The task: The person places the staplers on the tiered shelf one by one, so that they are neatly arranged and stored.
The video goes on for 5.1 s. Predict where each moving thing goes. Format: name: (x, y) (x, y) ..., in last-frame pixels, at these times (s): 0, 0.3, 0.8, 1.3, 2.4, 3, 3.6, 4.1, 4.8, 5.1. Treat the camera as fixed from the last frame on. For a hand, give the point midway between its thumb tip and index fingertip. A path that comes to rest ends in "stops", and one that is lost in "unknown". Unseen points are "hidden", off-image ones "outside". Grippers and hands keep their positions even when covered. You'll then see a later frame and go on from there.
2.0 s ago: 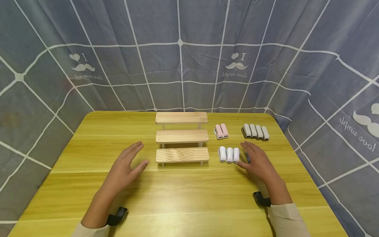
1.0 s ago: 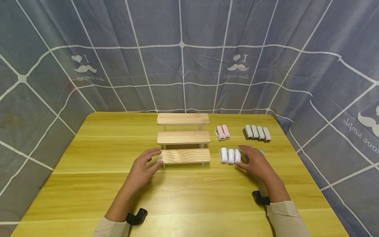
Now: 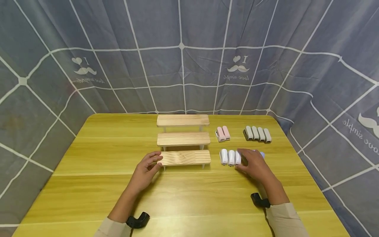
white mini stapler: (238, 157) (238, 157) (238, 158) (238, 158) (239, 150) (230, 141) (214, 131) (201, 127) (189, 122) (183, 119)
right hand: (236, 158) (236, 158) (237, 159) (236, 159) (237, 150) (227, 141) (212, 131) (198, 127) (185, 121) (180, 118)

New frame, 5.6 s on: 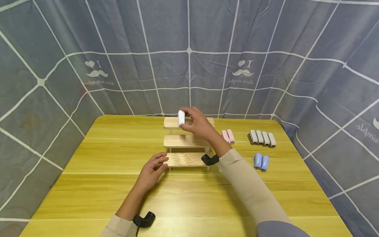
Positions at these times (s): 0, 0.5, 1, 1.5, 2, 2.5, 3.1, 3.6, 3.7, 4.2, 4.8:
white mini stapler: (181, 118) (175, 117) (172, 117) stops
right hand: (178, 117) (172, 116) (169, 116) (168, 117) (167, 118) (170, 118) (190, 127) (222, 141) (226, 144) (235, 157) (234, 159)

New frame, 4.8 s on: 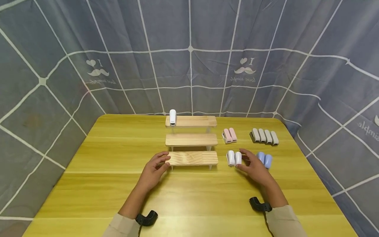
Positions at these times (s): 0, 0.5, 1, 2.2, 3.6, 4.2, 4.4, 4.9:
white mini stapler: (239, 158) (239, 158) (238, 158) (240, 156) (231, 146) (226, 142) (224, 140) (217, 135)
right hand: (236, 158) (236, 158) (236, 159) (238, 156) (229, 145) (223, 140) (222, 139) (215, 134)

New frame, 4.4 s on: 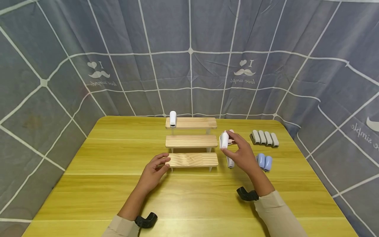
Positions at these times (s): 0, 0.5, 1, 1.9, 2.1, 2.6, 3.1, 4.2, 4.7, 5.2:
white mini stapler: (224, 140) (217, 135) (209, 131) (197, 123) (194, 122) (189, 119) (185, 117) (182, 118) stops
right hand: (222, 140) (215, 136) (207, 130) (194, 123) (191, 122) (185, 119) (182, 117) (179, 118) (192, 119) (215, 136)

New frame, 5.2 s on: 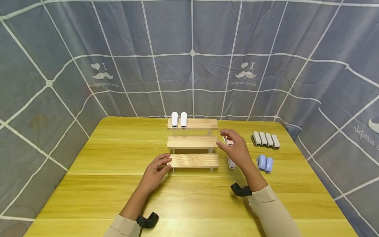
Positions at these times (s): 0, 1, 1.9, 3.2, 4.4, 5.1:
white mini stapler: (232, 163) (232, 163) (232, 160) (232, 161) (231, 156) (228, 152)
right hand: (216, 137) (230, 156) (229, 160) (229, 161) (229, 156) (225, 152)

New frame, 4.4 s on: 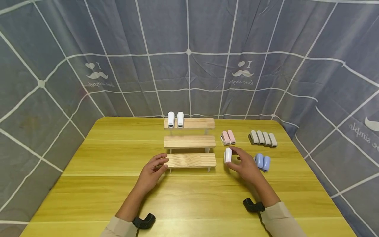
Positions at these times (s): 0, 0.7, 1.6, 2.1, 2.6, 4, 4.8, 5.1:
white mini stapler: (228, 155) (224, 152) (216, 142) (211, 135) (205, 130) (190, 122) (189, 119) (189, 119)
right hand: (226, 155) (222, 151) (213, 142) (208, 136) (202, 130) (187, 122) (186, 119) (186, 119)

